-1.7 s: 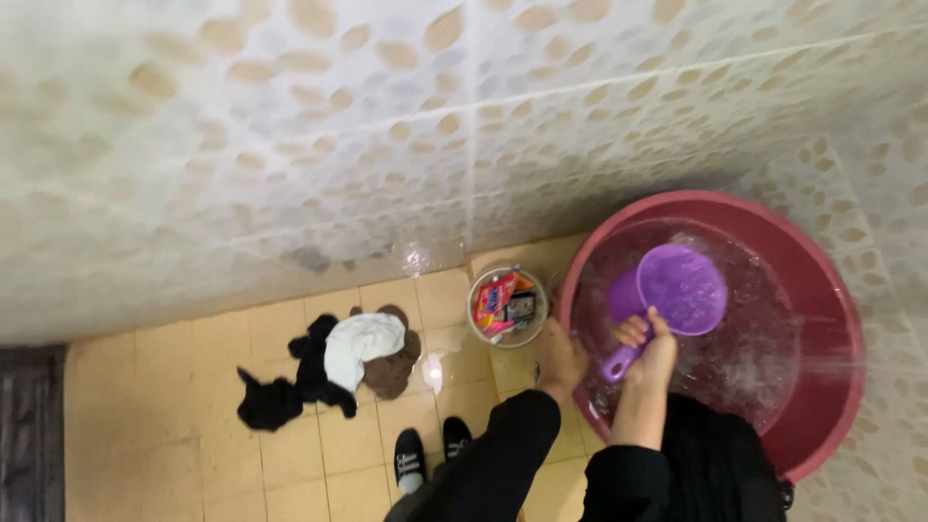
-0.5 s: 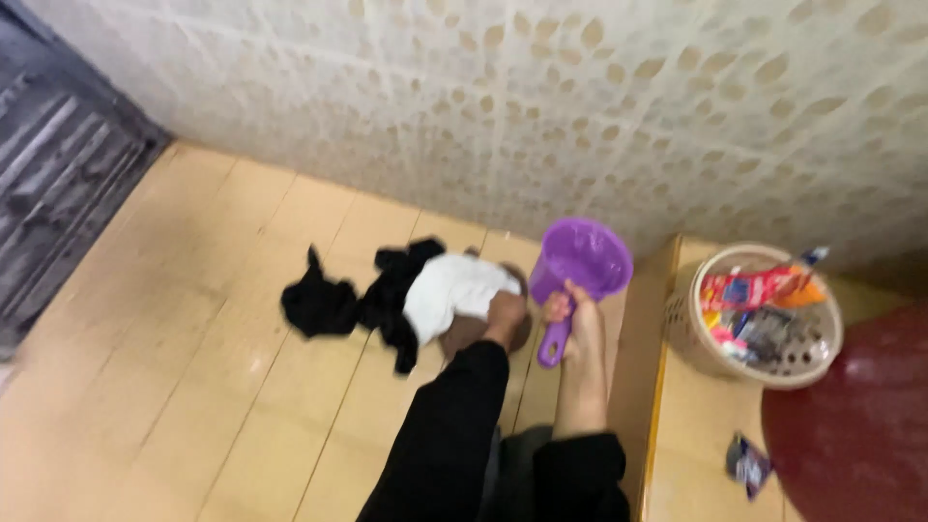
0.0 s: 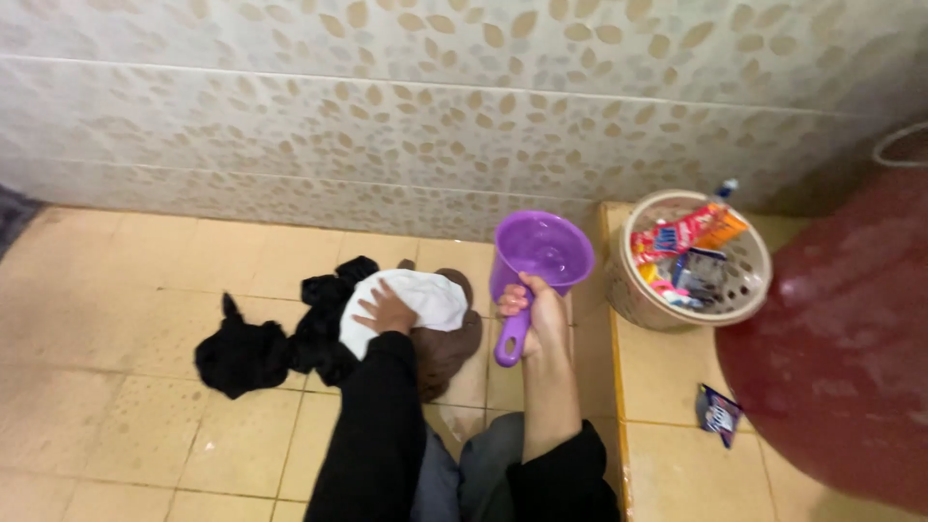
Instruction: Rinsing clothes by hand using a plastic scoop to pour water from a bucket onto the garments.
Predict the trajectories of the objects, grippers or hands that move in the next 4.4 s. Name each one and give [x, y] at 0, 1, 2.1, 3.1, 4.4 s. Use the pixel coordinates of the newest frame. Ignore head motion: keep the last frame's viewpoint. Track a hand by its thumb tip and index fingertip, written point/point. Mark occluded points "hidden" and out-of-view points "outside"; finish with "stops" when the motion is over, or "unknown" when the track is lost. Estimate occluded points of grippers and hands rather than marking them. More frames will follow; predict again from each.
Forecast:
purple plastic scoop: [539, 258] [518, 252] [537, 259] [520, 245] [524, 240]
white garment: [405, 306] [406, 301] [462, 180] [480, 291] [489, 306]
left hand: [398, 313]/[379, 278] [373, 276]/[368, 287] [446, 207]/[448, 233] [490, 250]/[487, 255] [481, 227]/[487, 250]
right hand: [516, 273]/[522, 288] [504, 266]/[508, 279] [527, 279]/[529, 289] [504, 278]/[501, 291] [507, 278]/[501, 296]

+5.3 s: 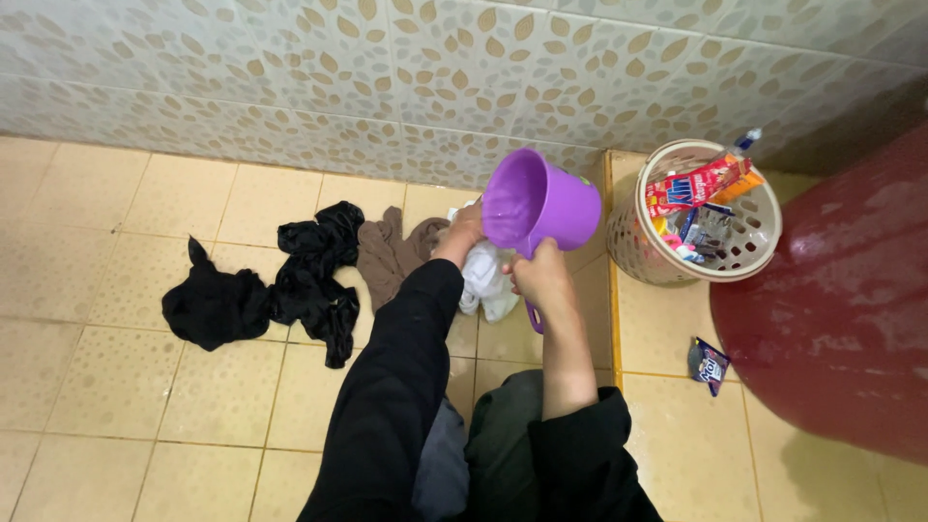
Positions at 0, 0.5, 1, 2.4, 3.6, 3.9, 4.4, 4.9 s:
purple plastic scoop: [538, 204] [535, 208] [529, 205] outside [649, 158] [602, 132] [578, 137] [587, 125]
white garment: [484, 273] [484, 275] [483, 279] [499, 261] [530, 172] [509, 222] [501, 202] [468, 218]
left hand: [496, 222]/[492, 221] [490, 265]/[473, 249] [503, 237]/[490, 224] [480, 253]/[486, 250] [532, 139]/[539, 141] [520, 176]/[498, 205] [518, 136]/[517, 165] [527, 222]/[520, 221]
right hand: [518, 256]/[521, 262] [515, 265]/[523, 263] [506, 274]/[522, 261] outside [656, 251]/[655, 242] [612, 204]/[609, 211] [586, 204]/[587, 209] [580, 192]/[599, 202]

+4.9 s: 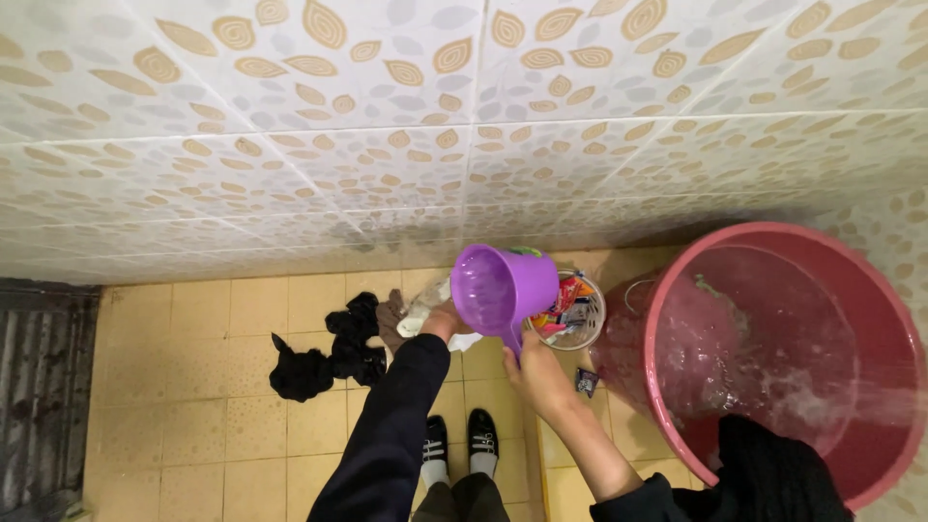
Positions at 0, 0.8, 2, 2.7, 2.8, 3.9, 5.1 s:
purple plastic scoop: [502, 290] [502, 262] [729, 352] [611, 319] [576, 317] [497, 288] [740, 293]
white garment: [434, 312] [462, 329] [473, 320] [488, 330] [486, 331] [444, 324] [442, 305]
left hand: [480, 311]/[476, 304] [474, 306]/[467, 288] [453, 323]/[469, 312] [481, 305]/[485, 306] [477, 308]/[489, 304] [464, 301]/[464, 301] [443, 315]/[431, 300]
right hand: [499, 352]/[515, 349] [502, 344]/[518, 343] [710, 371]/[714, 378] [605, 402]/[611, 402] [579, 399]/[577, 395] [504, 360]/[515, 357] [666, 356]/[703, 349]

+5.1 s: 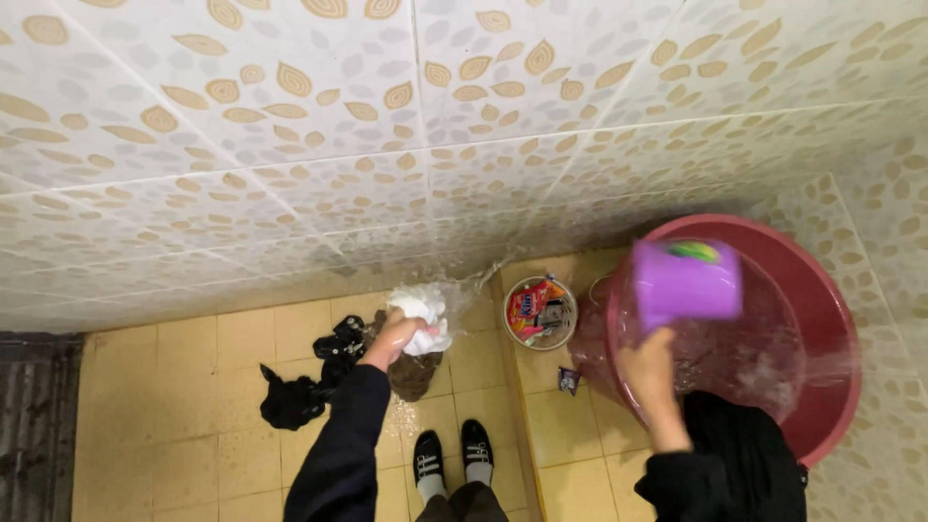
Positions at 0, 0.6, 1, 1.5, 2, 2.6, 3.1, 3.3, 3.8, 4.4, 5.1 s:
purple plastic scoop: [686, 281] [683, 335] [613, 325] [468, 312] [475, 284] [467, 259] [706, 287] [706, 369] [695, 319] [520, 297] [476, 263]
white garment: [422, 318] [418, 328] [437, 329] [433, 338] [426, 331] [435, 322] [433, 310] [435, 326] [445, 319] [447, 329] [436, 326]
left hand: [423, 325]/[412, 314] [402, 288]/[413, 302] [430, 306]/[438, 303] [443, 331]/[450, 309] [461, 315]/[442, 293] [457, 304]/[458, 305] [411, 266]/[438, 283] [430, 305]/[433, 309] [437, 304]/[454, 300] [459, 289]/[464, 308] [458, 310]/[450, 297]
right hand: [629, 344]/[662, 335] [666, 365]/[673, 383] [610, 399]/[610, 393] [489, 373]/[494, 373] [487, 348]/[504, 341] [488, 340]/[501, 334] [659, 362]/[687, 355] [666, 396]/[669, 397] [679, 371]/[686, 381] [516, 367]/[524, 363] [480, 341]/[499, 338]

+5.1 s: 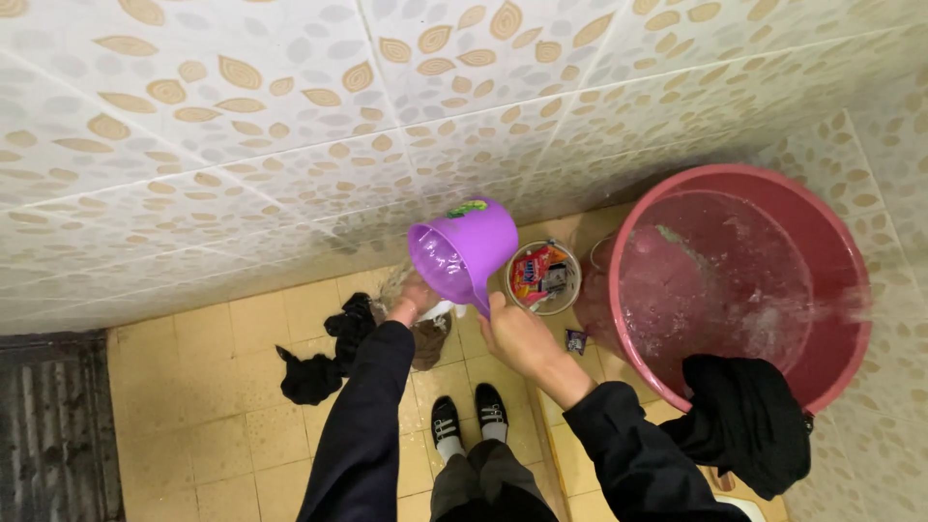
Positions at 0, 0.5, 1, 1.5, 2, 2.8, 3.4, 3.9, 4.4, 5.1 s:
purple plastic scoop: [463, 248] [439, 230] [719, 303] [685, 283] [501, 287] [447, 235] [586, 456] stops
white garment: [435, 304] [440, 297] [424, 288] [430, 294] [449, 307] [432, 286] [449, 274] [403, 300] [392, 289] [377, 310]
left hand: [455, 287]/[447, 274] [426, 253]/[408, 247] [422, 263]/[412, 256] [411, 249]/[436, 277] [463, 301]/[463, 282] [450, 296]/[443, 271] [461, 282]/[454, 247] [328, 339]/[324, 294] [354, 318]/[416, 301] [373, 295]/[377, 284]
right hand: [475, 323]/[494, 317] [486, 314]/[489, 305] [666, 325]/[687, 317] [678, 338]/[677, 346] [536, 349]/[538, 344] [491, 312]/[498, 304] [514, 338]/[572, 257] [460, 266]/[477, 259] [403, 289]/[436, 282] [399, 339]/[445, 294]

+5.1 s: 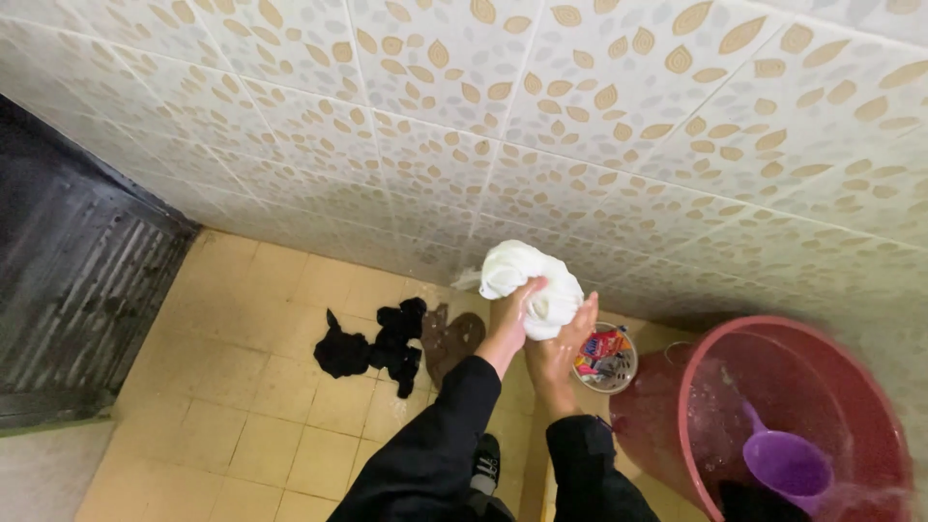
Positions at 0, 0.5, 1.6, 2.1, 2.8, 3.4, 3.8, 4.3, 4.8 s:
white garment: [531, 286] [536, 267] [544, 288] [538, 311] [525, 339] [522, 271] [547, 264] [576, 272] [537, 288]
left hand: [548, 269]/[535, 268] [574, 274]/[540, 242] [564, 264]/[579, 277] [588, 302]/[572, 288] [562, 332]/[554, 306] [560, 258]/[515, 229] [582, 279]/[539, 240] [573, 267]/[544, 219] [555, 295]/[540, 239]
right hand: [530, 318]/[593, 296] [531, 312]/[551, 258] [589, 273]/[525, 279] [595, 252]/[562, 231] [556, 276]/[551, 280] [535, 336]/[594, 288] [574, 272]/[586, 270] [532, 316]/[566, 261] [524, 346]/[515, 312]

